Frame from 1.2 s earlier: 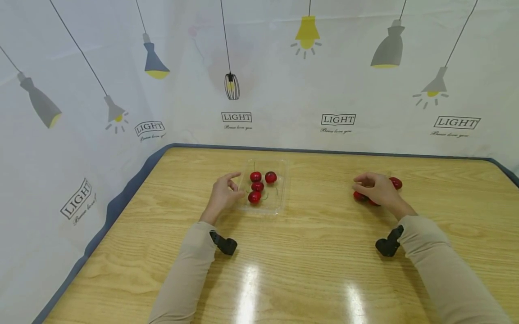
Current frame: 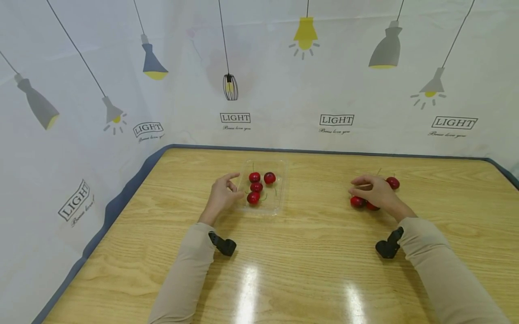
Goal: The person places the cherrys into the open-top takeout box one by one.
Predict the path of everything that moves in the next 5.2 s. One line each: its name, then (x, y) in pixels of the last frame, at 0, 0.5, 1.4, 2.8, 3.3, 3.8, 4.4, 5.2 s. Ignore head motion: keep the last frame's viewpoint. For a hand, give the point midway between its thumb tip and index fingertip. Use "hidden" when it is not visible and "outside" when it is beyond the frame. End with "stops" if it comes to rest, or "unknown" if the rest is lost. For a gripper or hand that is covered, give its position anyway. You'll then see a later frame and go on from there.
pair of red cherries: (364, 202) (364, 203) (364, 203) (358, 199) (355, 191) (344, 189) (334, 188) (316, 190)
right hand: (347, 185) (348, 186) (349, 187) (349, 180) (346, 176) (342, 174) (333, 174) (316, 175)

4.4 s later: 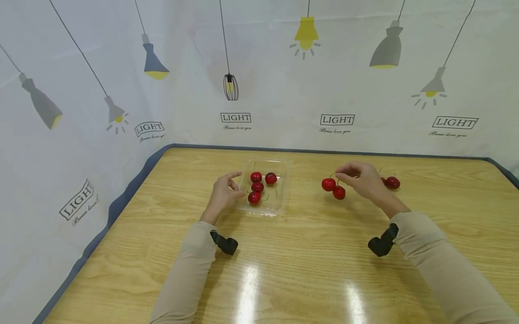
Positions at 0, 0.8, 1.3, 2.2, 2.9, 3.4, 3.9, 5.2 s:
pair of red cherries: (334, 188) (317, 190) (307, 189) (287, 182) (274, 179) (271, 179) (268, 182) (269, 188)
right hand: (333, 174) (316, 175) (307, 173) (286, 166) (274, 162) (271, 163) (268, 167) (268, 170)

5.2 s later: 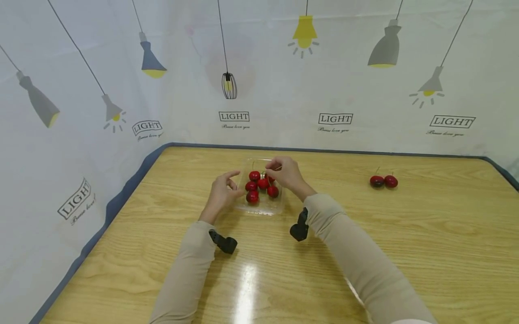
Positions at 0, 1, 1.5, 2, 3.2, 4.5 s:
right hand: (267, 170) (282, 163) (308, 163) (340, 161) (389, 170) (382, 171)

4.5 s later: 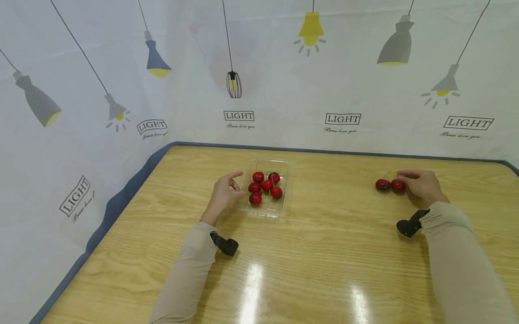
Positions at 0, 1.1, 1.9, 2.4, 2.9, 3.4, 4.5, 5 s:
dark red cherry: (398, 185) hidden (396, 188) (398, 188) (397, 189) (395, 183) (381, 168) (361, 164)

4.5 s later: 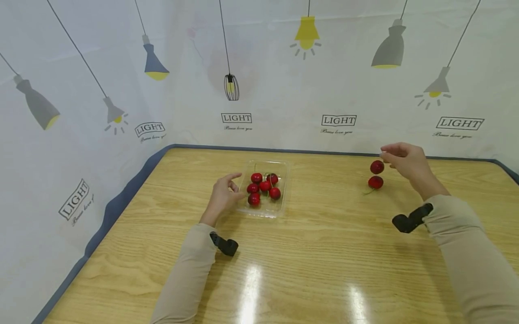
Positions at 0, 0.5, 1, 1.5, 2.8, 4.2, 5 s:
dark red cherry: (377, 167) (357, 163) (334, 163) (316, 167) (280, 174) (258, 191) (258, 196)
right hand: (376, 152) (358, 148) (333, 148) (315, 152) (277, 159) (258, 175) (259, 176)

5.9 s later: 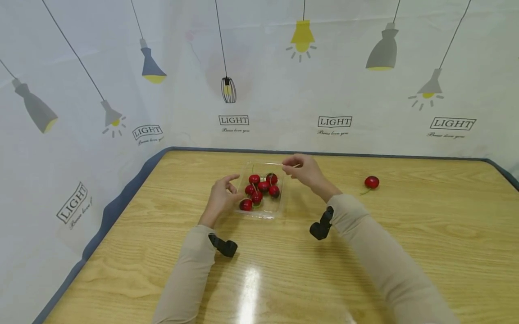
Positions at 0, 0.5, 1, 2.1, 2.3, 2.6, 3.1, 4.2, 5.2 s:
right hand: (283, 165) (304, 170) (322, 175) (351, 176) (354, 179) (356, 183) (357, 189) (356, 193) (355, 194)

